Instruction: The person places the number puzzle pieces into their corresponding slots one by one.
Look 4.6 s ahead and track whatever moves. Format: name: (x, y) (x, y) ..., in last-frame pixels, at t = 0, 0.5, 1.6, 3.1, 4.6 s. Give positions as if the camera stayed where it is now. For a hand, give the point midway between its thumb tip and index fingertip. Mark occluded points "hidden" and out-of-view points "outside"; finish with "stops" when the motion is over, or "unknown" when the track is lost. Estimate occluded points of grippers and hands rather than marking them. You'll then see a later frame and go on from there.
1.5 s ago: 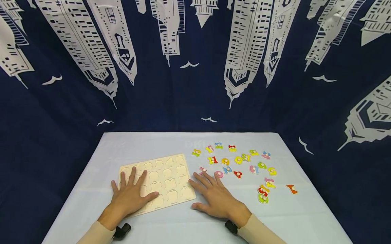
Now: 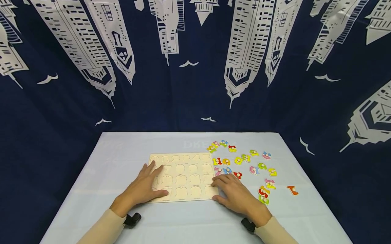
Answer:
pink number 0 piece: (221, 177) (223, 178) (206, 170) (154, 160) (155, 159)
left hand: (170, 180) (157, 186) stops
right hand: (217, 192) (227, 178) (210, 170) (158, 160) (217, 166)

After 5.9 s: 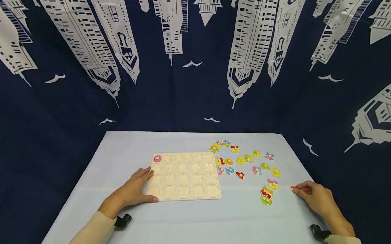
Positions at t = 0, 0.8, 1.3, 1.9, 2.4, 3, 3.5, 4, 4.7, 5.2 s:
orange number 1 piece: (296, 189) (273, 174) (243, 164) (211, 159) (188, 162) (168, 161) stops
right hand: (300, 190) (278, 174) (247, 165) (216, 158) (193, 160) (172, 159) (171, 158) (172, 160) (213, 158) (231, 168)

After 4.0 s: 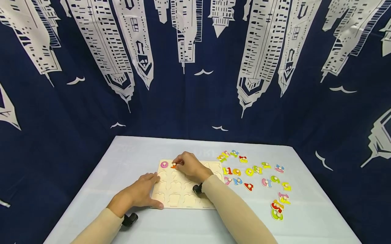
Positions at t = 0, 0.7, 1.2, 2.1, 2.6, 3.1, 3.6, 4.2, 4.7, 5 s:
blue number 2 piece: (238, 182) (238, 182) (238, 182) (236, 181) (236, 177) (217, 171) (193, 167) (186, 166) stops
right hand: (179, 165) (221, 166) (239, 177) (241, 182) (239, 176) (220, 169) (198, 166) (190, 165) stops

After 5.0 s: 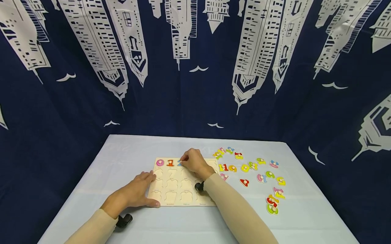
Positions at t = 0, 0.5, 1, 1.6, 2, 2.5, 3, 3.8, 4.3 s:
right hand: (185, 162) (186, 163) (196, 163) (216, 169) (238, 174) (261, 183) (267, 190) (264, 188) (269, 177)

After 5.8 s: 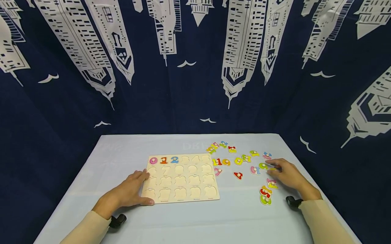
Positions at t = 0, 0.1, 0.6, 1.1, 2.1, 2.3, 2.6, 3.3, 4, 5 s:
green number 3 piece: (266, 200) (266, 200) (266, 200) (266, 200) (266, 200) (266, 200) (264, 200) (241, 183) (203, 163) (188, 159)
red number 5 piece: (265, 193) (265, 193) (265, 193) (265, 193) (262, 187) stops
right hand: (271, 168) (269, 168) (266, 170) (270, 172) (266, 184) (266, 186) (269, 199) (245, 184) (206, 162) (191, 157)

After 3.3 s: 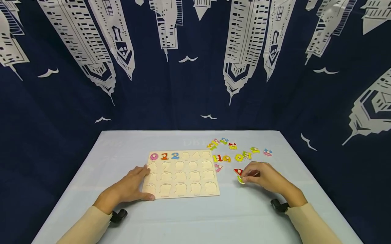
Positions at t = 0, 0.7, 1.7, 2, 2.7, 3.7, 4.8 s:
green number 3 piece: (241, 180) (203, 160) (188, 155) (184, 156) stops
right hand: (246, 180) (207, 159) (192, 154) (186, 154) (189, 154) (189, 155) (227, 163)

